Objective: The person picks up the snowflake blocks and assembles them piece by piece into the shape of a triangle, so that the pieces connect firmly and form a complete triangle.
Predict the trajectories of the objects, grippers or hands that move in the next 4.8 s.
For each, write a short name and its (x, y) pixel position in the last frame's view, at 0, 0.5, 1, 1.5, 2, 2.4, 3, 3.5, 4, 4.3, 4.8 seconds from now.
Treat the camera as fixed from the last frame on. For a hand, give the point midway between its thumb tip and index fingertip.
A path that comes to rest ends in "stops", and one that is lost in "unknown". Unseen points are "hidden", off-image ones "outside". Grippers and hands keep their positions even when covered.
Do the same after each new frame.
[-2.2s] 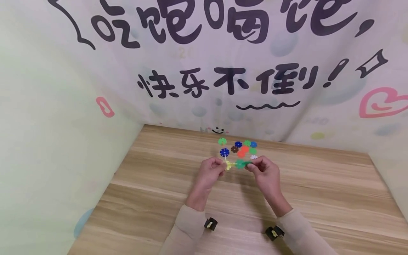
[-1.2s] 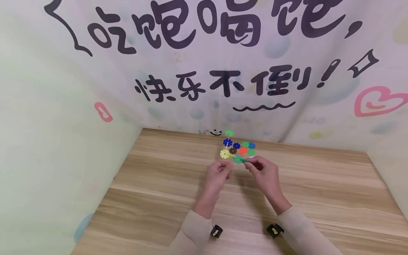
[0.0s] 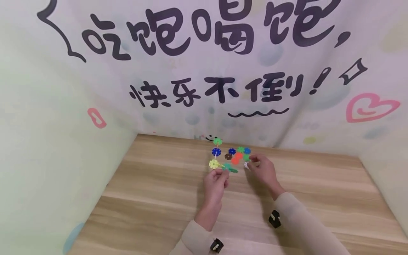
multicolored snowflake block assembly: (219, 157) (220, 157) (220, 157) (220, 157) (220, 157) (221, 157) (222, 158) (224, 158) (237, 160) (236, 171) (232, 188)
white snowflake block: (247, 165) (248, 165) (249, 166) (249, 173) (249, 174) (245, 175) (243, 175) (242, 178) (257, 180) (261, 188) (262, 200)
right hand: (248, 160) (246, 165) (248, 166) (248, 171) (248, 172) (244, 173) (243, 172) (241, 175) (252, 178) (257, 184) (256, 197)

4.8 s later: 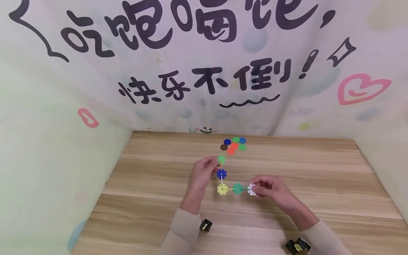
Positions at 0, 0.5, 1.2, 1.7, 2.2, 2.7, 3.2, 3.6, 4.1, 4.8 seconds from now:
multicolored snowflake block assembly: (226, 179) (227, 182) (222, 185) (224, 187) (225, 188) (226, 187) (228, 188) (227, 189) (228, 189) (223, 189)
white snowflake block: (252, 189) (253, 189) (245, 202) (247, 205) (247, 205) (249, 204) (253, 205) (250, 208) (251, 206) (246, 204)
green snowflake block: (242, 147) (242, 147) (242, 147) (241, 147) (243, 153) (241, 161) (237, 168) (233, 169) (233, 169) (227, 168)
left hand: (218, 159) (221, 162) (219, 165) (222, 167) (223, 167) (223, 167) (224, 168) (224, 169) (224, 168) (218, 169)
right hand: (250, 187) (252, 183) (246, 147) (241, 148) (244, 153) (243, 160) (239, 168) (235, 170) (234, 170) (245, 143)

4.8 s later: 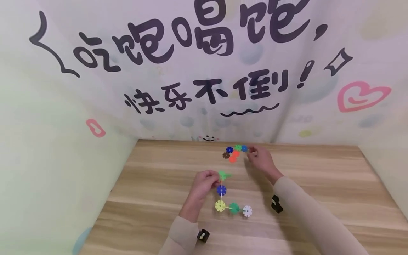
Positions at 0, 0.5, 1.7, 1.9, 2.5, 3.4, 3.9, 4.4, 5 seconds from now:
white snowflake block: (247, 211) (248, 215) (253, 212) (254, 212) (255, 213) (252, 214) (250, 220) stops
green snowflake block: (228, 175) (230, 178) (234, 176) (234, 176) (235, 177) (233, 178) (233, 181) stops
light blue snowflake block: (244, 149) (244, 152) (246, 175) (243, 177) (242, 177) (239, 178) (239, 182) stops
green snowflake block: (238, 147) (238, 147) (238, 147) (238, 147) (238, 147) (238, 147) (238, 147) (238, 151) (240, 159)
right hand: (247, 150) (243, 153) (246, 173) (243, 175) (242, 175) (243, 163) (240, 148) (237, 151) (242, 158)

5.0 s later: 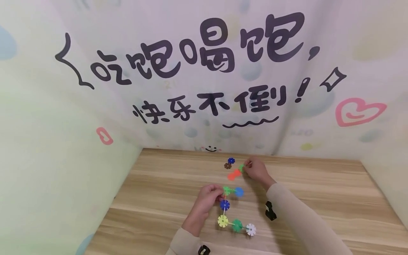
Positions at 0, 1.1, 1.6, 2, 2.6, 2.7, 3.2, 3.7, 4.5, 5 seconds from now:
white snowflake block: (251, 229) (257, 226) (257, 227) (258, 225) (253, 225) (254, 225) (253, 226) (252, 225) (248, 218) (245, 218)
green snowflake block: (233, 191) (239, 187) (239, 188) (237, 188) (234, 189) (233, 189) (233, 190) (233, 189) (225, 186) (222, 187)
light blue snowflake block: (239, 192) (245, 188) (245, 189) (243, 188) (240, 189) (240, 189) (239, 189) (239, 190) (232, 185) (228, 186)
green snowflake block: (242, 168) (253, 188) (252, 189) (249, 187) (246, 189) (245, 189) (244, 188) (244, 189) (237, 183) (233, 184)
left hand: (224, 190) (229, 187) (230, 187) (228, 188) (225, 188) (225, 188) (224, 190) (224, 188) (217, 187) (213, 188)
right hand: (243, 167) (255, 189) (253, 190) (251, 188) (248, 189) (247, 190) (246, 188) (247, 189) (240, 170) (234, 166)

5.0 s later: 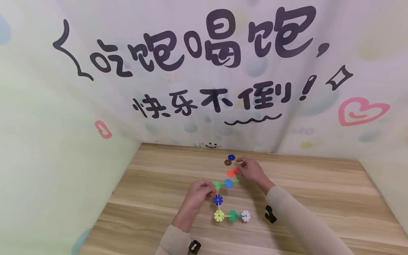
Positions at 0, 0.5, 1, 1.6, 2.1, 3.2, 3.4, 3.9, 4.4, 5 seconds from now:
multicolored snowflake block assembly: (221, 203) (224, 202) (222, 202) (226, 203) (226, 205) (226, 205) (227, 206) (228, 206) (229, 208) (232, 213)
white snowflake block: (245, 216) (249, 215) (247, 215) (251, 217) (253, 220) (247, 222) (249, 223) (252, 223) (253, 224) (259, 217)
green snowflake block: (223, 184) (225, 184) (224, 184) (227, 185) (229, 187) (229, 188) (229, 190) (230, 189) (231, 191) (227, 196)
light blue snowflake block: (229, 183) (231, 183) (229, 183) (233, 184) (235, 185) (236, 189) (235, 190) (235, 189) (236, 190) (233, 192)
green snowflake block: (235, 182) (238, 182) (236, 181) (239, 182) (242, 185) (242, 190) (242, 190) (242, 189) (242, 190) (238, 188)
orange snowflake block: (235, 170) (236, 169) (241, 172) (250, 181) (250, 184) (249, 191) (248, 190) (248, 188) (248, 188) (243, 184)
left hand: (214, 186) (216, 186) (214, 186) (218, 187) (220, 188) (220, 188) (220, 191) (221, 191) (222, 193) (220, 187)
right hand: (235, 164) (238, 165) (240, 172) (250, 180) (249, 181) (246, 187) (246, 187) (247, 186) (247, 185) (241, 180)

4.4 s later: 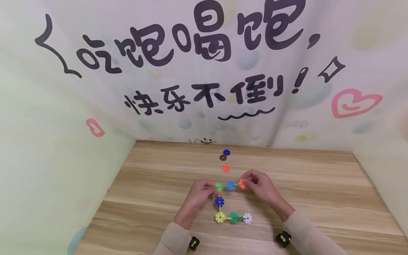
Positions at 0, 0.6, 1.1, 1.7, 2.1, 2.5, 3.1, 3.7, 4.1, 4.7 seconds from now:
multicolored snowflake block assembly: (224, 203) (226, 208) (225, 214) (226, 214) (231, 215) (231, 215) (231, 215) (230, 216) (230, 216) (227, 216)
white snowflake block: (247, 218) (253, 212) (251, 205) (245, 199) (247, 194) (245, 194) (245, 194) (245, 195) stops
green snowflake block: (225, 186) (222, 191) (215, 203) (214, 207) (218, 210) (217, 211) (217, 211) (217, 212) (216, 212) (214, 211)
light blue snowflake block: (230, 186) (227, 188) (218, 197) (216, 200) (218, 203) (217, 204) stops
green snowflake block: (237, 185) (232, 184) (220, 190) (217, 193) (218, 195) (218, 196) (218, 196) hidden hidden hidden
orange snowflake block: (242, 183) (237, 180) (223, 184) (217, 185) stops
orange snowflake block: (226, 169) (226, 169) (226, 169) (226, 169) (226, 169) (224, 169) (223, 174) (216, 182) stops
right hand: (242, 181) (235, 175) (220, 178) (225, 164) (224, 166) (225, 168) (224, 171) (218, 177) (218, 180) (218, 181)

